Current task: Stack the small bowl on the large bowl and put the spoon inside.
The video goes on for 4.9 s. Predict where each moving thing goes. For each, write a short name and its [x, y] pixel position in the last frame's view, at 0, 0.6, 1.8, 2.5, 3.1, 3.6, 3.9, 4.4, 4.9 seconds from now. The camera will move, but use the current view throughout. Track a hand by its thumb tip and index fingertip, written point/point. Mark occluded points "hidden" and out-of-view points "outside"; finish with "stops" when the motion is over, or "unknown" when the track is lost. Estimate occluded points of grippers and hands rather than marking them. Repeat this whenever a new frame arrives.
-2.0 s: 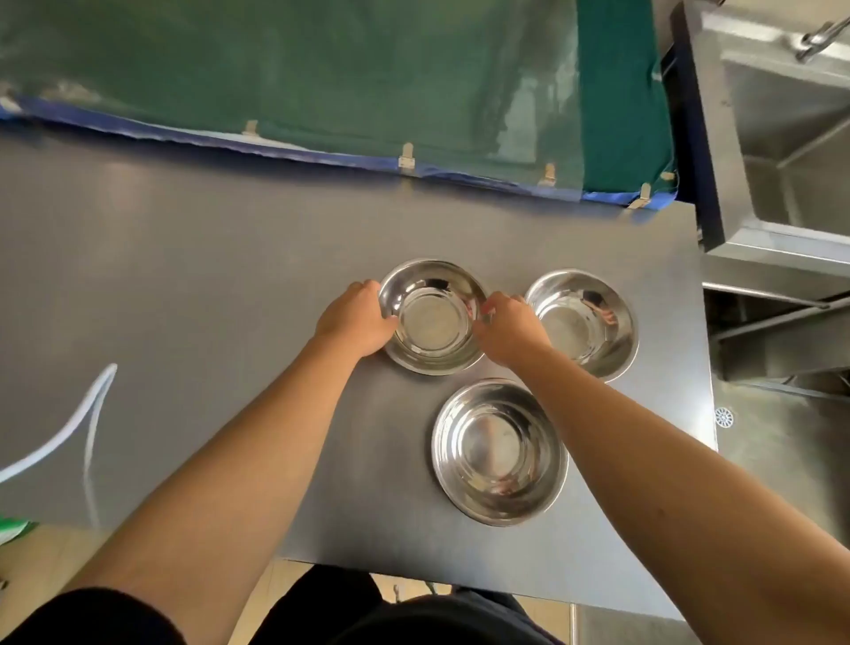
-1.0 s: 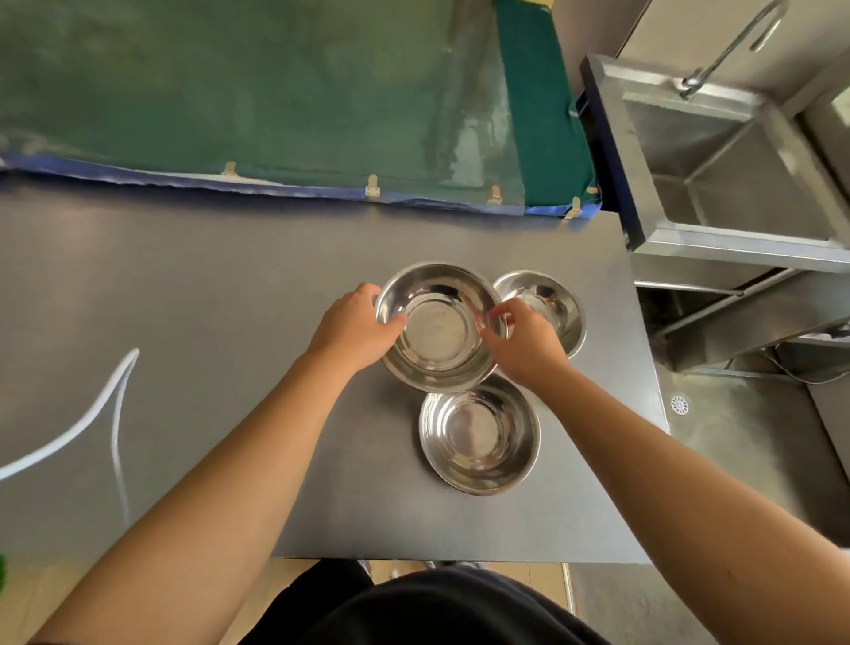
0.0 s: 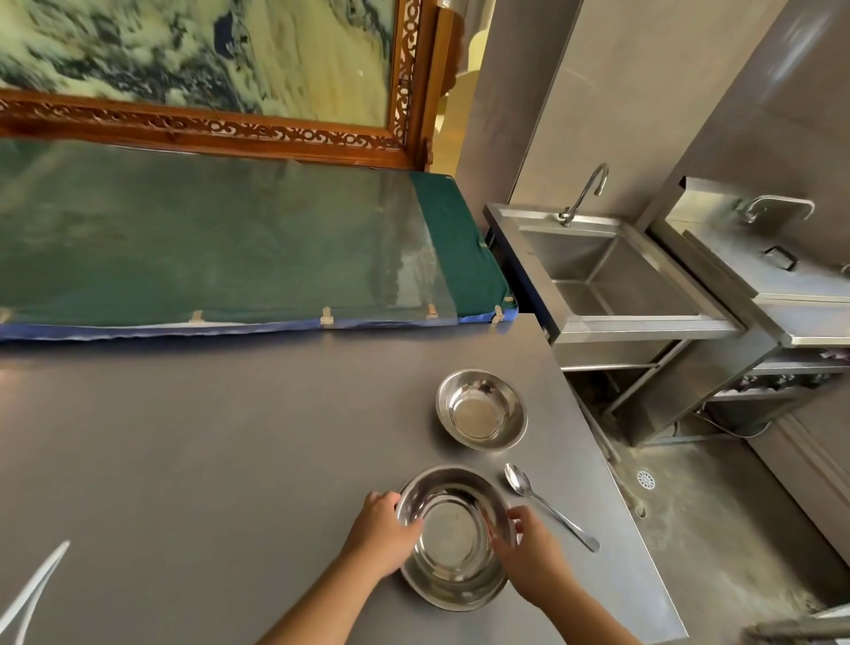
small steel bowl: [454, 529] [448, 531] [476, 409] [482, 407] [480, 410] [482, 410] [479, 417] [472, 434] [467, 449]
metal spoon: [547, 505] [547, 505] [547, 505] [547, 505] [547, 505] [547, 505] [547, 505] [538, 501] [557, 472]
left hand: [421, 517]/[405, 504] [417, 513]/[405, 508] [449, 387]/[440, 393] [458, 387]/[446, 385] [457, 392]/[445, 388] [439, 409]/[444, 386] [436, 418]/[442, 393] [425, 436]/[433, 412] [419, 452]/[422, 421]
right hand: [493, 531]/[504, 520] [483, 522]/[501, 513] [511, 407]/[522, 403] [514, 403]/[527, 400] [511, 400]/[525, 401] [533, 443]/[543, 434] [539, 502]/[547, 488] [548, 507]/[547, 510] [575, 488]/[571, 485]

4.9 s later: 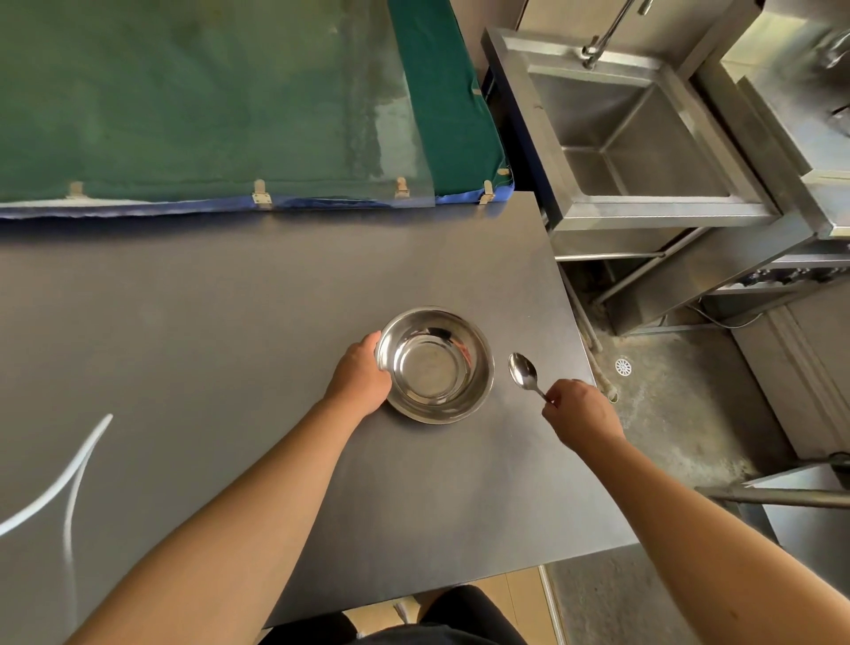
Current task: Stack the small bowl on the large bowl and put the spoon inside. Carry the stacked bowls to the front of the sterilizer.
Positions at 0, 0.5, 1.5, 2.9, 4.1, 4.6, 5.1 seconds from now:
small steel bowl: [434, 364] [431, 374] [435, 373] [547, 419] outside outside hidden
metal spoon: [537, 388] [451, 364] [445, 386] [567, 451] outside outside hidden
left hand: [375, 369]/[382, 331] [376, 381]/[386, 348] [402, 367]/[384, 331] [527, 399]/[502, 342] outside outside unknown
right hand: [554, 407]/[550, 402] [478, 378]/[474, 378] [466, 366]/[472, 352] [587, 423]/[600, 418] outside outside unknown

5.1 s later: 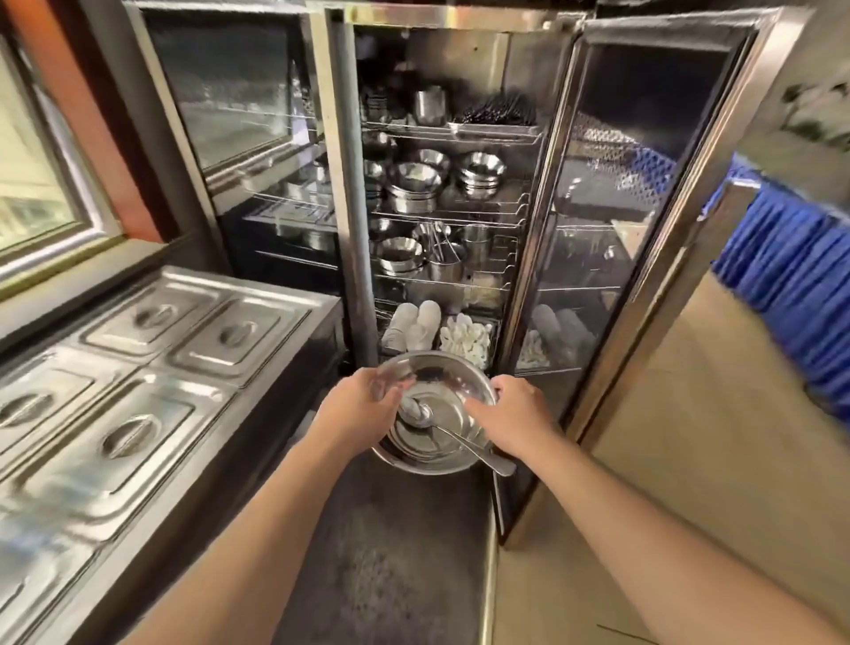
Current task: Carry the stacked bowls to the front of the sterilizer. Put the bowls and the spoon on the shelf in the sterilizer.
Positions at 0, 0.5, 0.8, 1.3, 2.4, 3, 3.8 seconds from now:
small steel bowl: [430, 412] [453, 288] [453, 251] [461, 204] [494, 204] stops
metal spoon: [453, 435] [467, 305] [464, 264] [467, 214] [497, 212] [494, 207] [487, 201]
left hand: [407, 380]/[387, 379] [435, 260]/[421, 269] [438, 228]/[433, 236] [453, 183]/[441, 193] [482, 192]/[476, 200] [482, 194]/[480, 195] [449, 217]/[447, 206]
right hand: [461, 397]/[481, 407] [477, 280]/[489, 288] [474, 246]/[486, 255] [480, 204]/[488, 213] [504, 201]/[512, 205] [495, 206]/[502, 203] [497, 209]/[495, 210]

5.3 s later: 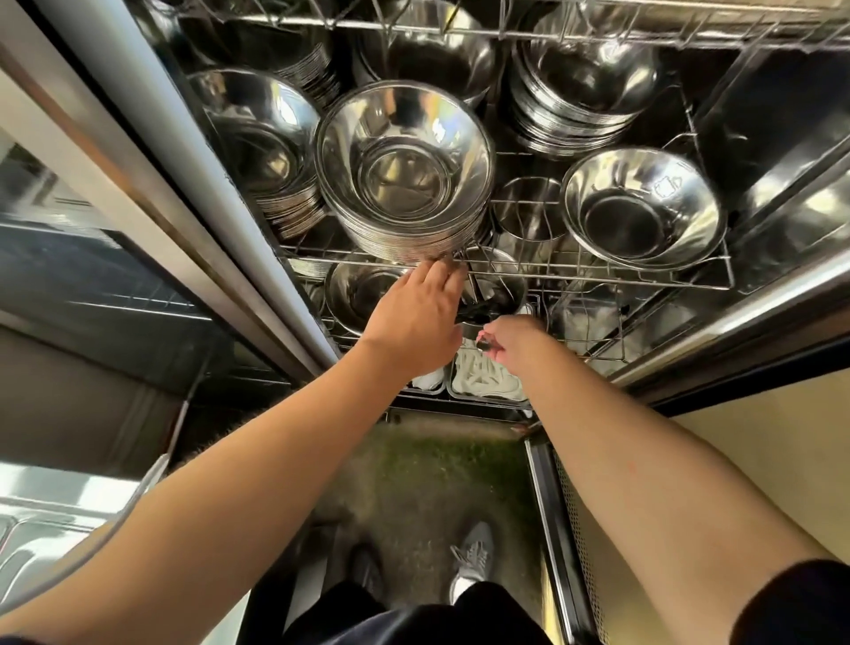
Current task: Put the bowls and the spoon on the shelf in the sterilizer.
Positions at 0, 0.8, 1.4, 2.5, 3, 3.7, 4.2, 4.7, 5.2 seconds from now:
metal spoon: [481, 340] [469, 323] hidden hidden hidden hidden hidden hidden hidden
left hand: [465, 322]/[460, 256] [464, 327]/[463, 258] [512, 289]/[488, 263] [633, 245]/[593, 181] [624, 240]/[577, 189] [586, 251]/[536, 198] [578, 253]/[524, 200] [572, 258]/[527, 205] [660, 267]/[626, 201]
right hand: [486, 335]/[487, 333] [474, 321]/[473, 324] [562, 291]/[569, 296] [627, 252]/[714, 197] [613, 266]/[704, 202] [577, 273]/[663, 205] [569, 273]/[653, 204] [575, 265]/[635, 205] [697, 295]/[724, 233]

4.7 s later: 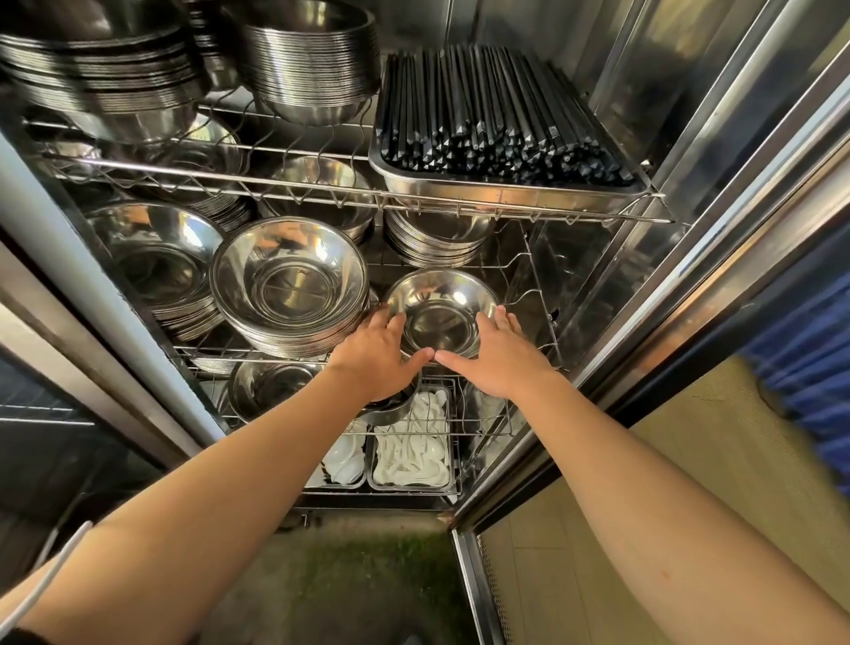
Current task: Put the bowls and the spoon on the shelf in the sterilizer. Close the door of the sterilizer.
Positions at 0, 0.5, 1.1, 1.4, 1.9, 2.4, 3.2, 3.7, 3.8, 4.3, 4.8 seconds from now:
glass sterilizer door: [730, 426] [730, 426] [730, 426] outside outside outside outside [434, 613] [421, 559] [417, 383] [420, 283]
left hand: [432, 350]/[400, 308] [466, 357]/[447, 310] unknown
right hand: [434, 355]/[482, 307] [501, 376]/[519, 330] outside unknown

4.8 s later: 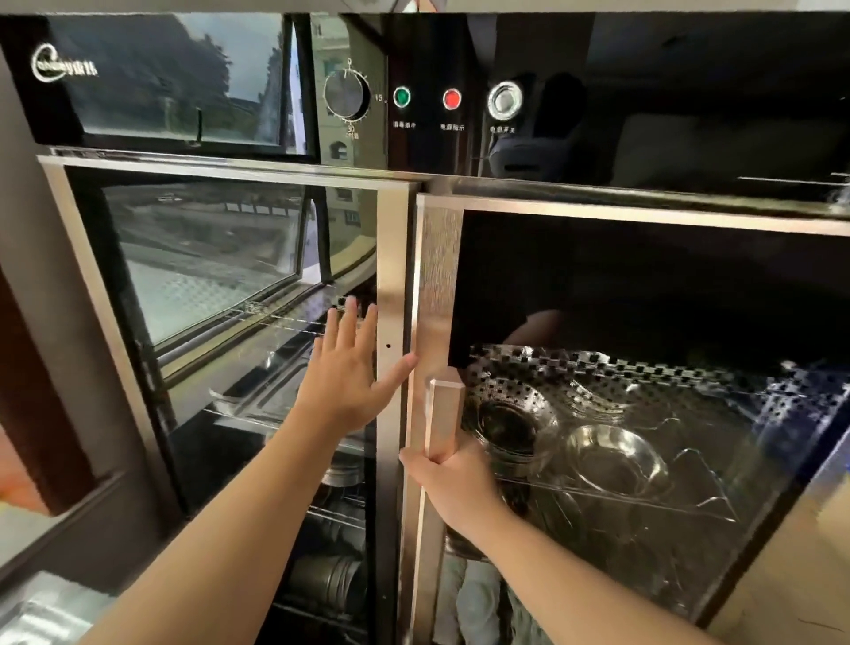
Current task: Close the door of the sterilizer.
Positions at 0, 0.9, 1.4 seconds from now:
glass sterilizer door: [618, 426] [591, 400] [613, 422]
right hand: [400, 451]/[406, 449] [415, 397]/[415, 403] [405, 399]/[413, 415]

